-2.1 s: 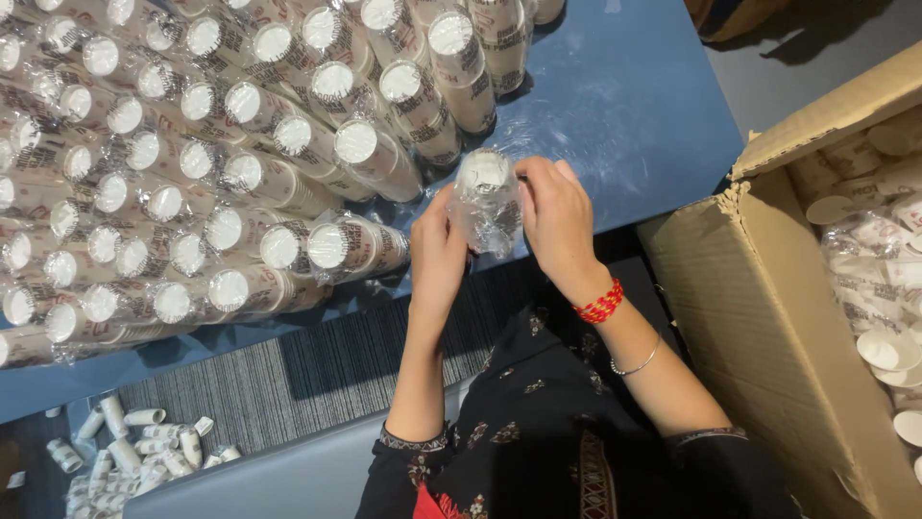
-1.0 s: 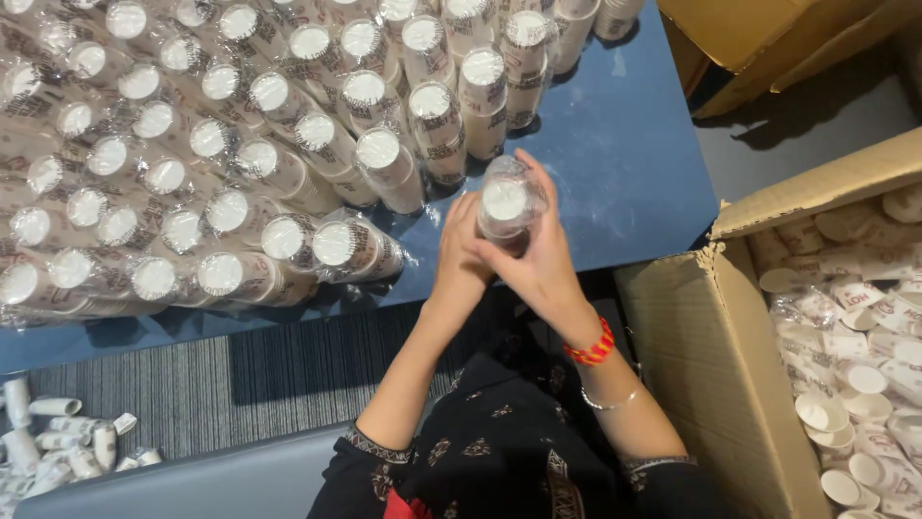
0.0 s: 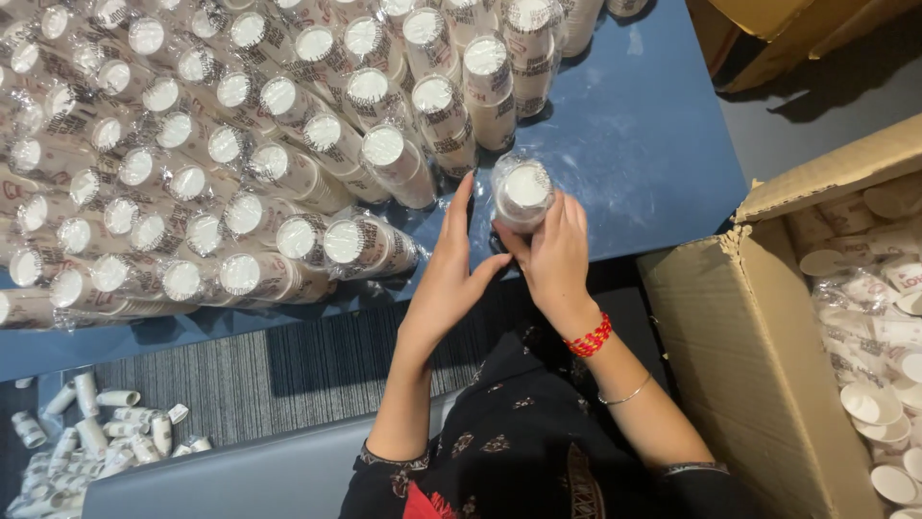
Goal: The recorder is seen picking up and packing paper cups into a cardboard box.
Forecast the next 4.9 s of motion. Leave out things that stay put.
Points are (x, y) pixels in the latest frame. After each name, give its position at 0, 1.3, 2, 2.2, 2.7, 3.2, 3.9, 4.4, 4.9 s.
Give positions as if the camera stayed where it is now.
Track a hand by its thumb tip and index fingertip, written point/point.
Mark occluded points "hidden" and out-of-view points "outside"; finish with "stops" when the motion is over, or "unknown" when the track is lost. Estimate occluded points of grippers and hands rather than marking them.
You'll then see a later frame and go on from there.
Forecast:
plastic-wrapped stack of paper cups: (523, 196) (551, 375) (536, 370) (531, 372) (538, 381) (552, 359) (569, 359) (567, 401) (561, 369)
left hand: (518, 262)/(471, 177) (578, 389)/(547, 317) (576, 400)/(511, 313) (557, 372)/(528, 312) (555, 357)/(541, 308) (572, 382)/(557, 297) (560, 374)/(553, 371) (569, 381)/(559, 376) (592, 421)/(582, 322)
right hand: (495, 225)/(541, 184) (555, 434)/(560, 382) (557, 403)/(549, 396) (551, 402)/(546, 390) (548, 353)/(549, 342) (583, 351)/(563, 329) (621, 351)/(625, 350) (587, 431)/(609, 406) (572, 402)/(571, 374)

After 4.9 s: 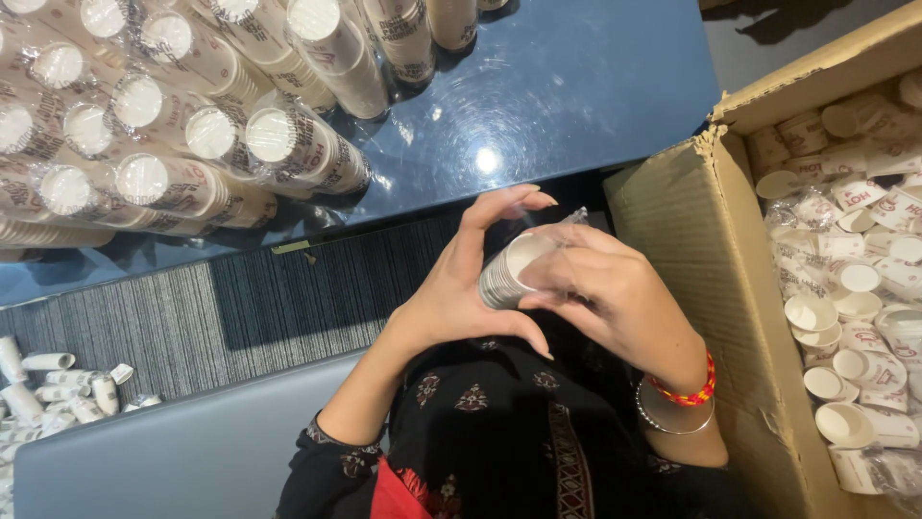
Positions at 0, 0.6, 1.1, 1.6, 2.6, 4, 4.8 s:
plastic-wrapped stack of paper cups: (519, 271) (518, 262) (526, 266) (489, 210) (381, 88) stops
left hand: (550, 326)/(542, 216) (539, 282)/(530, 195) (541, 298)/(538, 192) (553, 259)/(529, 198) (459, 260)/(434, 231) (538, 360)/(542, 338) (570, 337)/(571, 313)
right hand: (529, 310)/(529, 281) (513, 330)/(531, 272) (515, 288)/(523, 278) (522, 276)/(534, 211) (419, 144)/(443, 74) (853, 286)/(865, 271) outside

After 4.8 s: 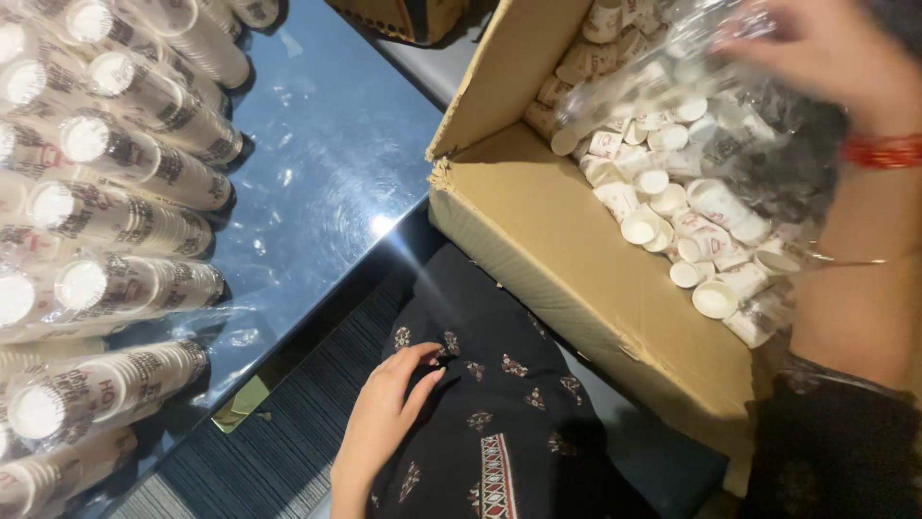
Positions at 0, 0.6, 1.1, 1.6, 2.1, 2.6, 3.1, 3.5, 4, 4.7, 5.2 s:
unwrapped stack of white printed paper cups: hidden hidden hidden (547, 65) (413, 266) (388, 282) (387, 304) (372, 322) (414, 337) (418, 315) (388, 306)
crumpled clear plastic sheet: (720, 94) (802, 134) (760, 115) stops
white printed paper cup: hidden hidden hidden hidden hidden hidden hidden hidden (553, 102) (423, 308) (390, 298)
left hand: (439, 373)/(434, 349) (450, 361)/(447, 335) (446, 360)/(445, 331) (463, 308)/(424, 235) (385, 297)/(366, 235) (423, 308)/(372, 244) (431, 321)/(387, 264) (409, 331)/(365, 302) (436, 348)/(418, 309) (463, 337)/(390, 253) (413, 320)/(383, 280)
right hand: (725, 49)/(722, 49) (643, 66)/(644, 54) (548, 124)/(545, 126) (587, 79)/(584, 94) (480, 280)/(488, 276) (434, 311)/(432, 307) (430, 327)/(434, 318) (545, 131)/(550, 117) (563, 83)/(569, 83) (450, 326)/(402, 267) (568, 162)/(585, 144)

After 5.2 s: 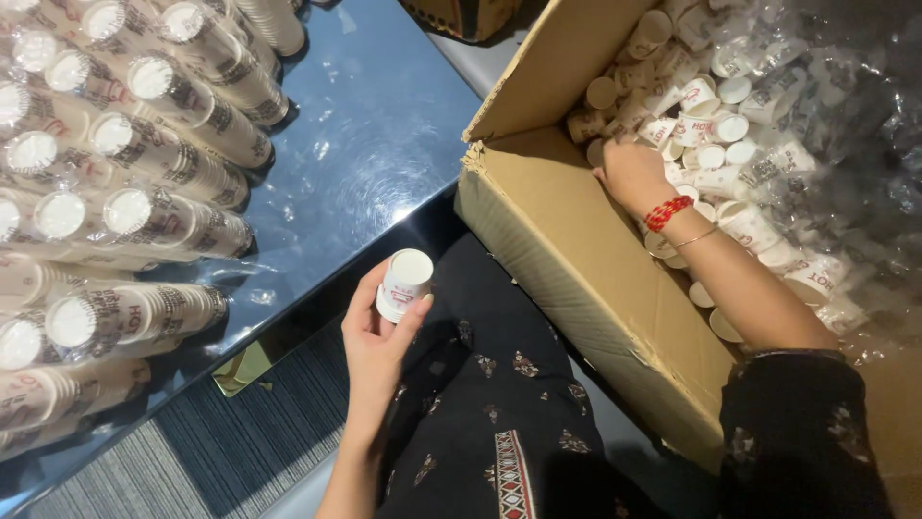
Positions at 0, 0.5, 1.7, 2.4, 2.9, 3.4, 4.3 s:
unwrapped stack of white printed paper cups: (403, 285) (423, 286) (457, 295) (473, 302) (455, 294) (488, 303) (461, 304)
white printed paper cup: (406, 278) (426, 279) hidden hidden hidden hidden hidden
white printed paper cup: hidden (618, 97) (460, 284) hidden hidden hidden hidden
white printed paper cup: hidden hidden hidden (482, 289) (460, 281) (495, 292) hidden
white printed paper cup: hidden hidden hidden hidden hidden (611, 174) (463, 294)
left hand: (426, 303)/(402, 259) (448, 309)/(423, 254) (478, 313)/(460, 266) (510, 337)/(468, 245) (480, 315)/(459, 267) (512, 331)/(490, 269) (492, 333)/(462, 275)
right hand: (594, 175)/(613, 159) (614, 109)/(612, 58) (630, 193)/(662, 173) (510, 325)/(496, 271) (608, 186)/(602, 168) (628, 170)/(615, 131) (581, 158)/(584, 143)

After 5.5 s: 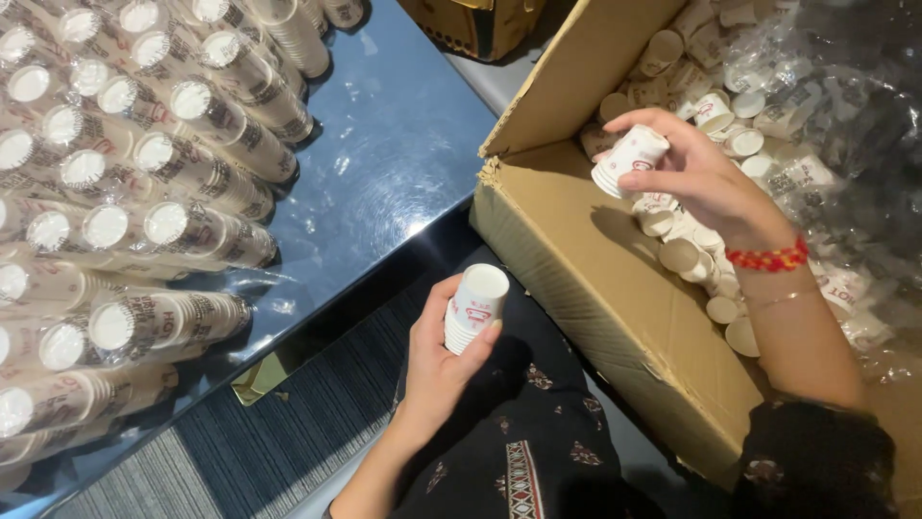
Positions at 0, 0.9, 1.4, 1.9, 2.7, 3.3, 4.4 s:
unwrapped stack of white printed paper cups: (474, 307) (490, 294) (491, 290) (514, 302) (511, 302) (510, 304) (504, 307)
short stack of white paper cups: (630, 160) (497, 276) (496, 272) hidden hidden hidden hidden
white printed paper cup: hidden hidden (641, 190) (549, 258) (516, 283) (516, 285) hidden
white printed paper cup: hidden hidden hidden hidden (636, 194) (633, 189) (505, 291)
left hand: (499, 327)/(479, 284) (506, 317)/(485, 269) (511, 314)/(485, 269) (541, 330)/(506, 253) (538, 335)/(509, 269) (537, 335)/(507, 269) (530, 338)/(495, 272)
right hand: (624, 185)/(612, 132) (633, 190)/(652, 166) (645, 213)/(655, 194) (564, 274)/(574, 238) (635, 213)/(660, 192) (646, 197)/(646, 173) (662, 241)/(649, 211)

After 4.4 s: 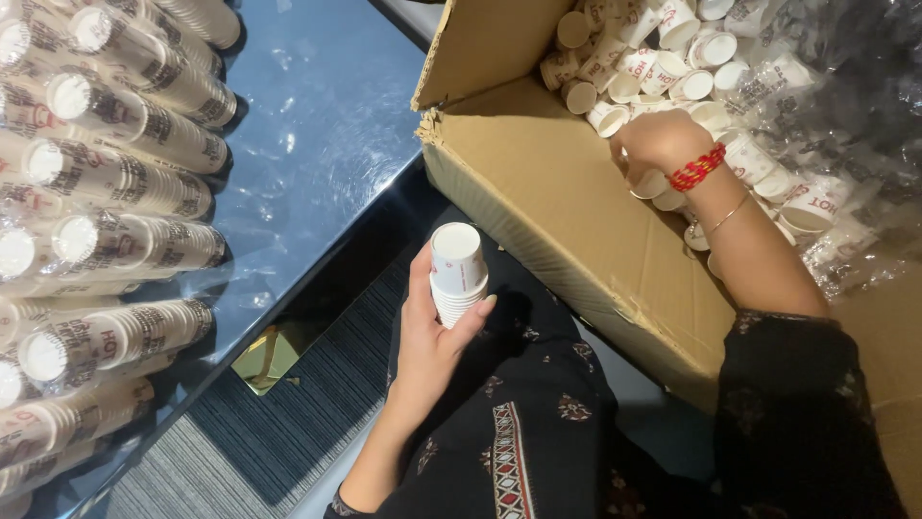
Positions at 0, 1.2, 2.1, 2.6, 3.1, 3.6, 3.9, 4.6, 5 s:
unwrapped stack of white printed paper cups: (458, 274) (465, 273) (476, 294) (467, 290) (462, 294) (474, 291) (478, 293) (449, 301) (209, 254)
white printed paper cup: hidden (472, 250) (487, 274) (476, 268) hidden hidden hidden hidden hidden
white printed paper cup: hidden hidden (590, 108) (499, 189) (469, 273) (484, 270) (488, 272) hidden hidden
white printed paper cup: hidden hidden hidden hidden hidden hidden hidden (458, 283) (193, 250)
left hand: (490, 302)/(444, 238) (493, 304)/(452, 239) (492, 321)/(467, 276) (486, 313)/(455, 266) (475, 319)/(453, 266) (488, 316)/(467, 263) (493, 318)/(473, 266) (470, 330)/(428, 257) (247, 255)/(176, 255)
right hand: (630, 171)/(614, 140) (544, 179)/(540, 163) (584, 120)/(606, 92) (514, 203)/(520, 154) (530, 110)/(529, 87) (636, 146)/(621, 140) (632, 143)/(629, 124) (471, 324)/(458, 269) (536, 123)/(533, 71)

